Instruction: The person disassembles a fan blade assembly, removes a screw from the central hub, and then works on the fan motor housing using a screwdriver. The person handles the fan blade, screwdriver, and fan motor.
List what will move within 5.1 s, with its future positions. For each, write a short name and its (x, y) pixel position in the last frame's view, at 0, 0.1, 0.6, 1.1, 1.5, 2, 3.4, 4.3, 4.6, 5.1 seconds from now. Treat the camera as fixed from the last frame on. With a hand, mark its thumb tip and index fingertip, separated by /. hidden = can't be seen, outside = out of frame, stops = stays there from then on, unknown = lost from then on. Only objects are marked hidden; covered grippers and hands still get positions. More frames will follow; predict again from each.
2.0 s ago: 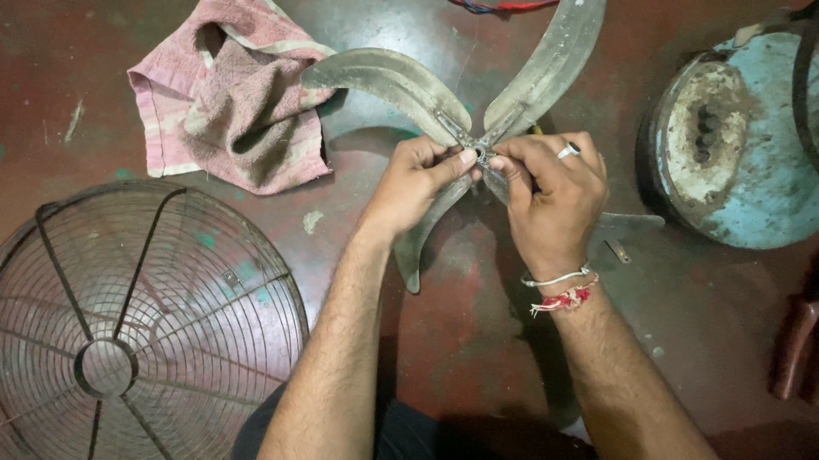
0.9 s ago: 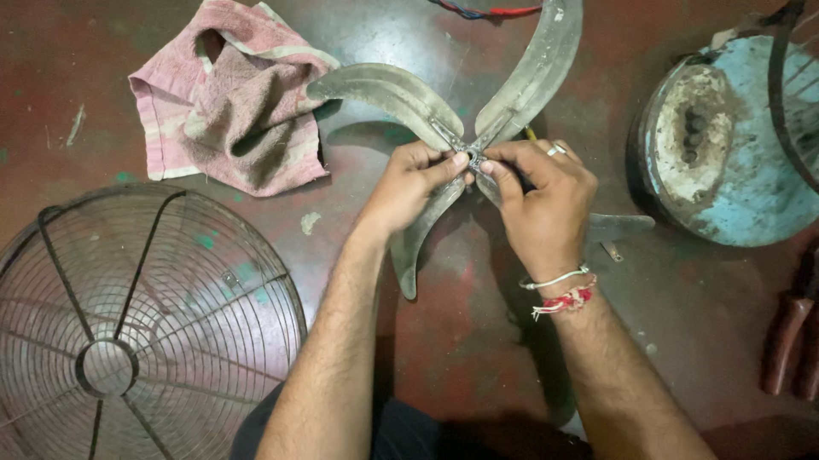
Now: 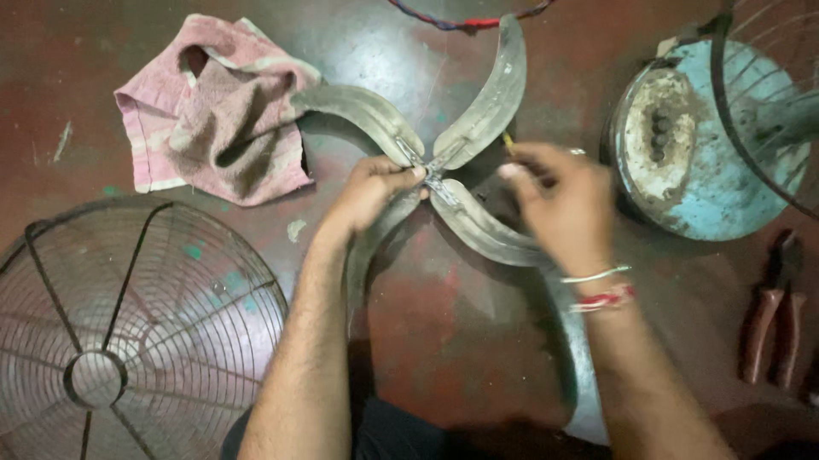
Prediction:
grey four-blade fan propeller: (429, 172) (426, 169) (422, 162) (420, 156) stops
green and yellow screwdriver: (511, 146) (511, 146) (540, 169) (518, 202) (501, 198) (503, 195) (498, 196) stops
left hand: (422, 173)/(426, 182) (414, 172)/(420, 179) (414, 167)/(391, 156) (422, 174)/(401, 135) (424, 167)/(420, 135) (428, 166)/(417, 143) (420, 165)/(414, 148) (423, 167)/(413, 152) stops
right hand: (508, 172)/(518, 151) (541, 167)/(552, 160) (559, 188)/(580, 178) (531, 215)/(542, 203) (515, 207)/(517, 189) (518, 204)/(519, 187) (508, 201)/(516, 191) (513, 196)/(526, 206) (504, 206)/(517, 195) (504, 201)/(510, 211)

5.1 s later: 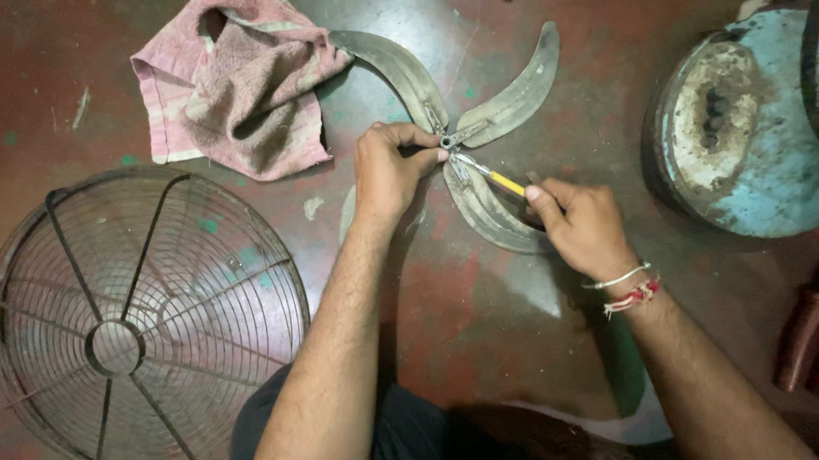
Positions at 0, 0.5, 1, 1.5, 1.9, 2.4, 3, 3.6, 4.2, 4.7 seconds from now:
right hand: (529, 192)/(534, 203) (543, 194)/(557, 195) (531, 197)/(546, 190) (527, 201)/(545, 192) (528, 195)/(546, 197) (527, 196)/(545, 192) (539, 181)/(544, 211) (530, 190)/(544, 180) (544, 186)/(548, 196) (529, 197)/(540, 182)

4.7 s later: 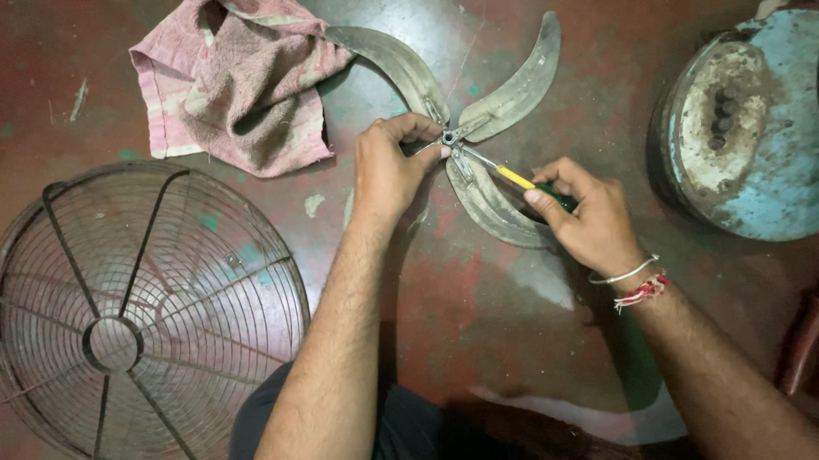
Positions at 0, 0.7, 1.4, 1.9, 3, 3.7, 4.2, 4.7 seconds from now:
right hand: (530, 194)/(540, 178) (535, 181)/(542, 177) (532, 190)/(540, 170) (539, 176)/(536, 185) (529, 187)/(534, 175) (538, 173)/(532, 189) (534, 192)/(539, 177) (540, 177)/(546, 174)

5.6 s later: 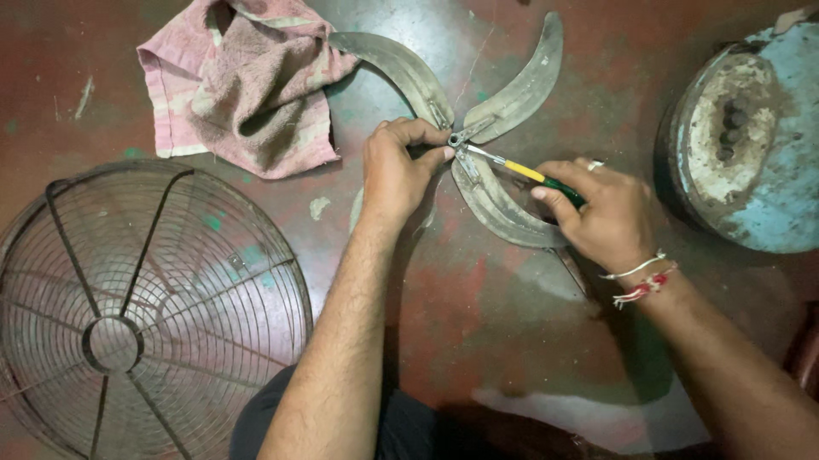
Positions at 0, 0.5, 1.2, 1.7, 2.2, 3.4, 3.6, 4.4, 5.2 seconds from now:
right hand: (534, 191)/(545, 166) (539, 187)/(540, 177) (537, 187)/(542, 172) (536, 185)/(534, 200) (539, 190)/(543, 172) (546, 182)/(539, 177) (545, 175)/(532, 189) (545, 182)/(548, 167) (547, 183)/(546, 171)

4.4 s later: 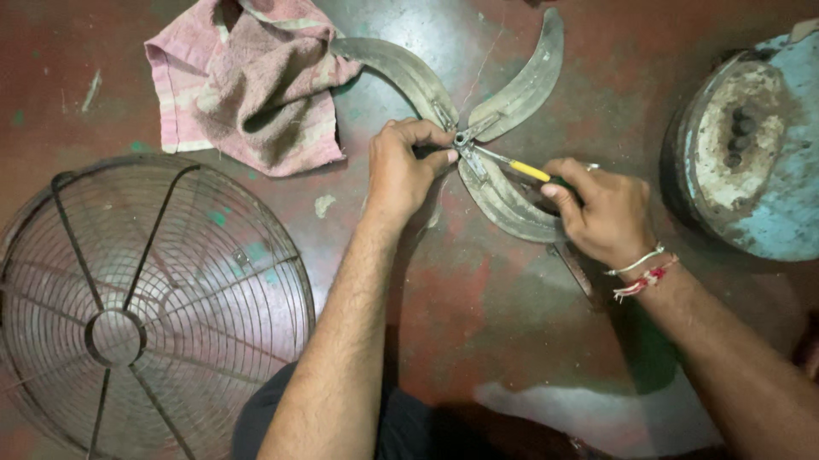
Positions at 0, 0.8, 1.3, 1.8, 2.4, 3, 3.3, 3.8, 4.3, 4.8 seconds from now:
left hand: (451, 158)/(447, 139) (451, 156)/(447, 140) (456, 148)/(444, 132) (453, 150)/(448, 119) (462, 153)/(460, 128) stops
right hand: (544, 184)/(547, 169) (546, 186)/(546, 174) (558, 178)/(557, 167) (559, 178)/(557, 168) (551, 181)/(550, 167) stops

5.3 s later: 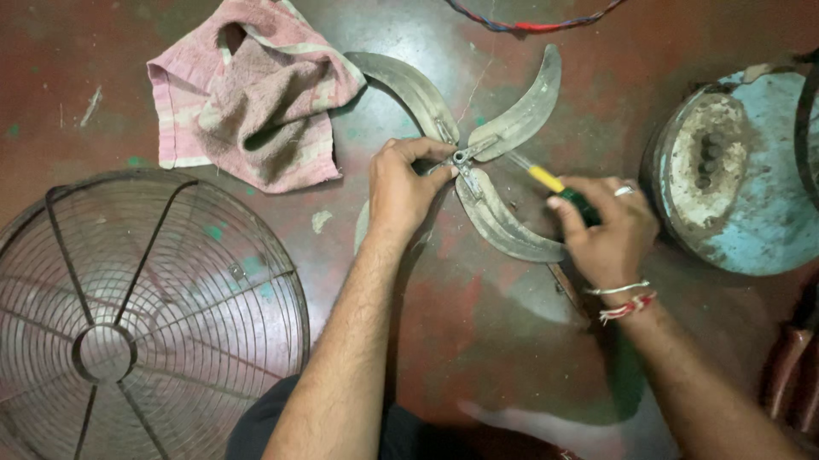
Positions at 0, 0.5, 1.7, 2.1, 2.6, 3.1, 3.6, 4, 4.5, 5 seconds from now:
grey four-blade fan propeller: (459, 157) (462, 157) outside stops
green and yellow screwdriver: (555, 185) (570, 167) (614, 309) stops
right hand: (551, 200)/(565, 183) (564, 182)/(578, 166) unknown

